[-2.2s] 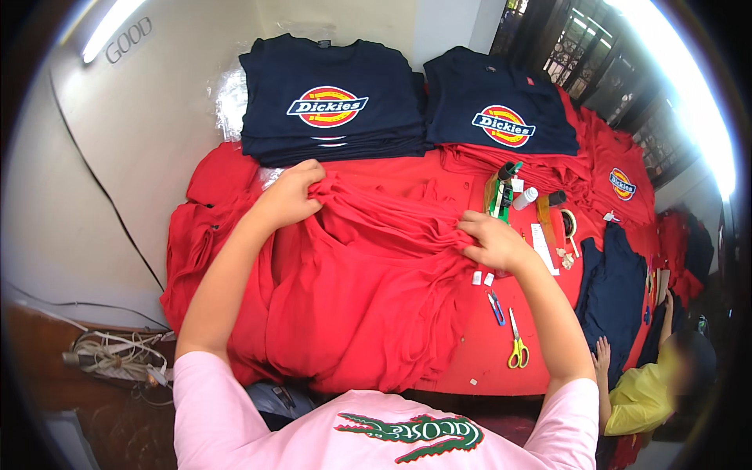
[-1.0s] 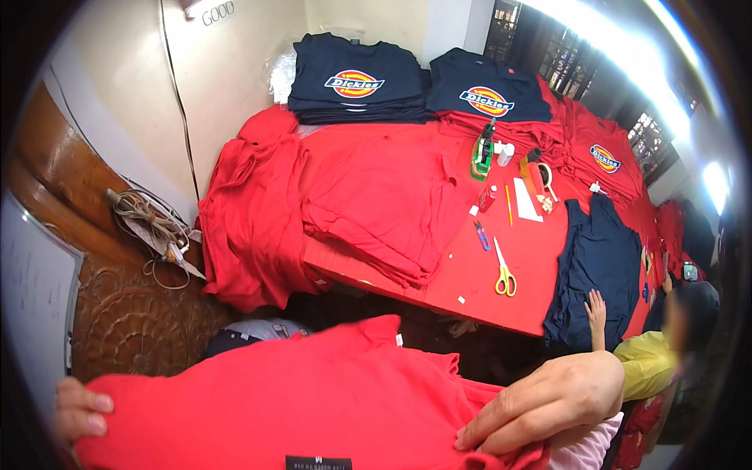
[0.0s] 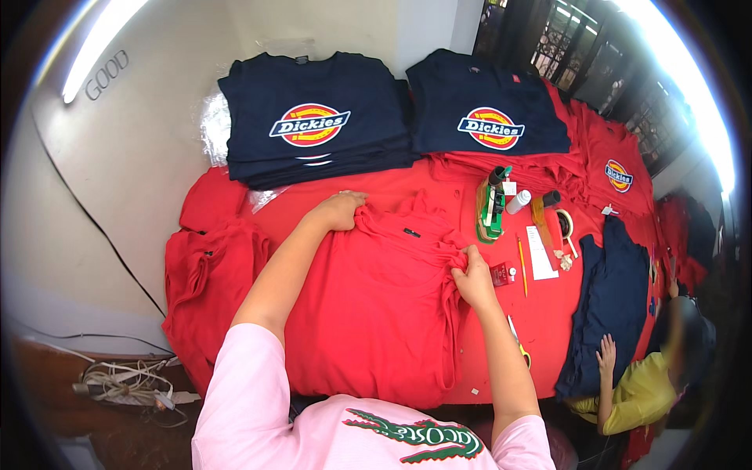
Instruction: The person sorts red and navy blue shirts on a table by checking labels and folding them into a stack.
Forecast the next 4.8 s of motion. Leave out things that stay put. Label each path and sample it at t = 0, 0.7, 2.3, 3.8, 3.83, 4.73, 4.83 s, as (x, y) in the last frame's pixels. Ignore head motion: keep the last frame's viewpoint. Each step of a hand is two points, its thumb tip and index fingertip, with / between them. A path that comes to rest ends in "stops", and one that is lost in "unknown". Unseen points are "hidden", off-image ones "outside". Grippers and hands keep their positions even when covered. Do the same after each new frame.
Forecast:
bunch of red shirts: (376, 300) (375, 330) (405, 361) (376, 335) (373, 343) outside outside
left hand: (350, 216)/(366, 199) (284, 274)/(279, 259) (216, 211)/(216, 183) (295, 275)/(294, 261) (288, 291)/(284, 279) unknown
right hand: (458, 270)/(466, 253) (463, 333)/(475, 311) (482, 350)/(487, 320) (448, 350)/(458, 321) (451, 358)/(459, 327) unknown

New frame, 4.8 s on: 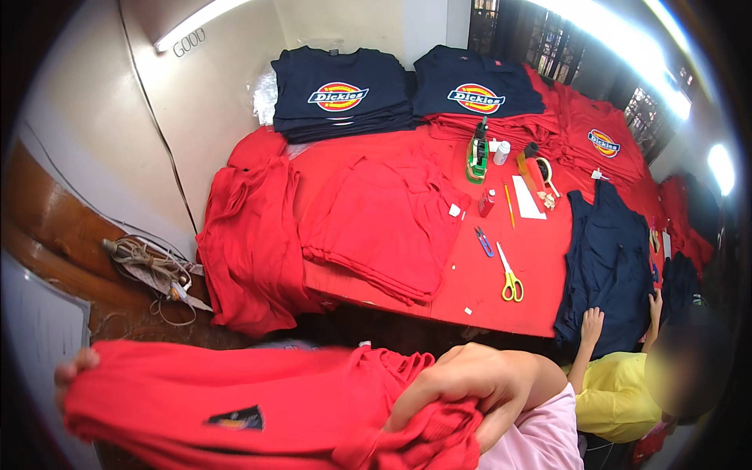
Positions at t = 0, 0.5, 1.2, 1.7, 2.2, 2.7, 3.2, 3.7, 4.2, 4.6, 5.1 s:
bunch of red shirts: (264, 399) (359, 224) (378, 239) (365, 242) (310, 298) (241, 446) (338, 245) (373, 243) (371, 234) (348, 235) (456, 463)
left hand: (89, 400)/(75, 368) (286, 157)/(291, 143) (345, 170)/(354, 156) (312, 192)/(320, 180) (188, 321)/(171, 311) (107, 414)/(90, 400) (244, 170)/(235, 155) (341, 182)/(350, 168) (339, 179)/(346, 165) (269, 192)/(253, 180) outside
right hand: (453, 454)/(392, 420) (437, 202)/(434, 179) (436, 193)/(445, 182) (427, 203)/(429, 184) (394, 370)/(371, 334) outside (438, 234)/(435, 202) (427, 191)/(431, 183) (415, 191)/(421, 176) (438, 259)/(443, 232) unknown

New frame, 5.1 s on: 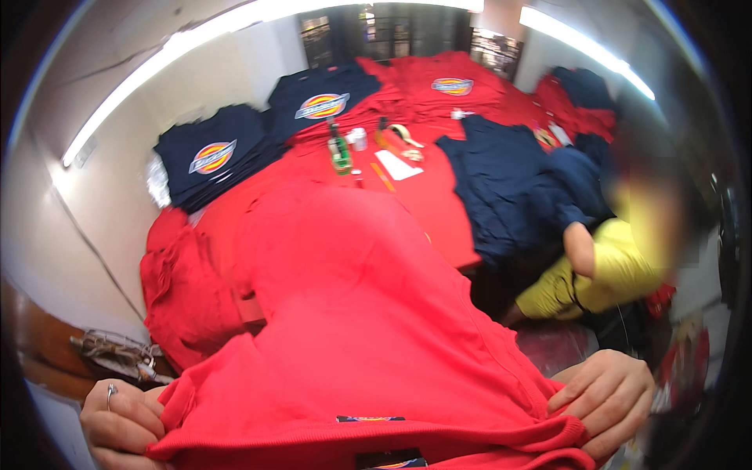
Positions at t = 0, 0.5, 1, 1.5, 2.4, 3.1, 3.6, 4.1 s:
bunch of red shirts: (358, 352) (476, 456) (458, 364) (459, 369) (556, 420) (630, 343) (612, 324) (612, 324)
left hand: (171, 465)/(164, 463) outside (506, 364)/(502, 366) (509, 338)/(509, 349) (536, 343)/(535, 359) (625, 308)/(620, 302) (604, 358)/(592, 359) (500, 362)/(499, 360)

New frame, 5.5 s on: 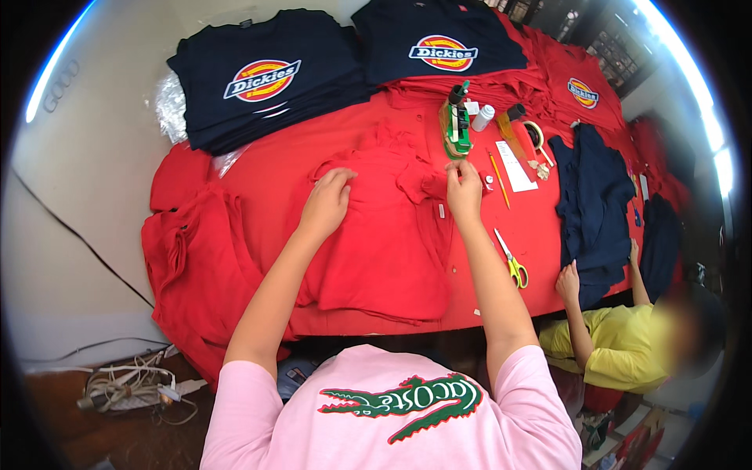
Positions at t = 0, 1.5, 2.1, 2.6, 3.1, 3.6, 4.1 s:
smaller bunch of red shirts: (378, 241) outside (374, 274) (372, 243) (382, 275) (406, 413) outside
right hand: (450, 169)/(448, 168) outside (466, 230)/(467, 223) (445, 212)/(449, 204) (453, 269)/(452, 232) (480, 457)/(460, 461) outside

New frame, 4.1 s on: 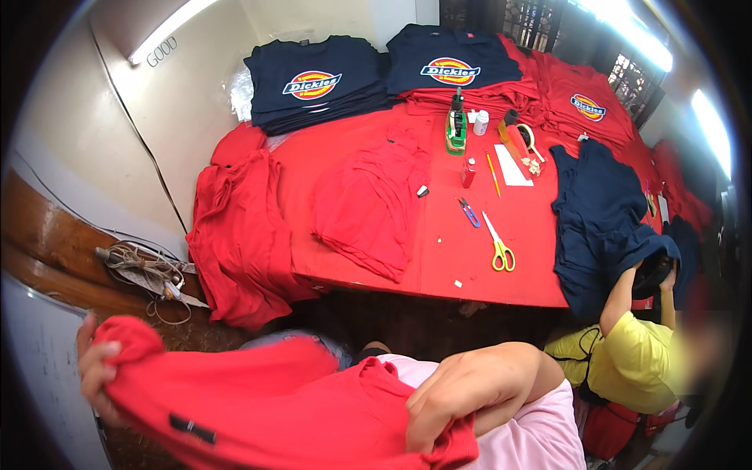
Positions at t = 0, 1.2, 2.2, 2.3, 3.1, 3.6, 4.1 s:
smaller bunch of red shirts: (282, 405) (356, 205) (357, 200) (355, 202) (322, 359) (335, 409) (343, 226)
left hand: (121, 365)/(109, 368) (324, 173)/(327, 161) (348, 191)/(363, 176) (337, 188)/(344, 179) (215, 401)/(212, 382) (213, 400)/(205, 380) (277, 207)/(283, 187)
right hand: (455, 442)/(417, 446) (425, 185)/(429, 177) (388, 190)/(398, 176) (387, 201)/(400, 186) (474, 425)/(440, 411) (504, 435)/(470, 414) (422, 217)/(429, 195)

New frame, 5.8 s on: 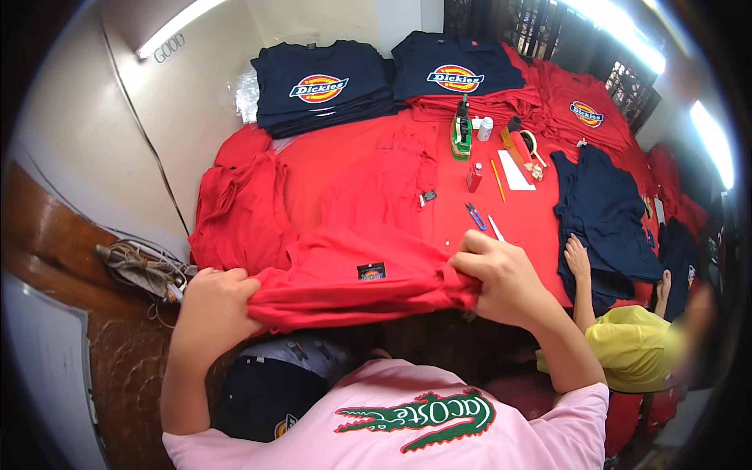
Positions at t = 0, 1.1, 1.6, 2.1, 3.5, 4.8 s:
smaller bunch of red shirts: (358, 282) (376, 251) (386, 243) (400, 261) (435, 358) (385, 238)
crumpled red shirt: (397, 182) (397, 182) (397, 182) (397, 182) (397, 182) (404, 131)
left hand: (259, 312)/(254, 291) (327, 255)/(344, 242) (356, 242)/(363, 231) (353, 273)/(361, 258) (371, 322)/(377, 311) (350, 210)/(355, 194)
right hand: (471, 283)/(462, 268) (441, 194)/(424, 182) (423, 201)/(415, 189) (432, 294)/(431, 285) (475, 402)/(486, 400) (418, 107)/(421, 103)

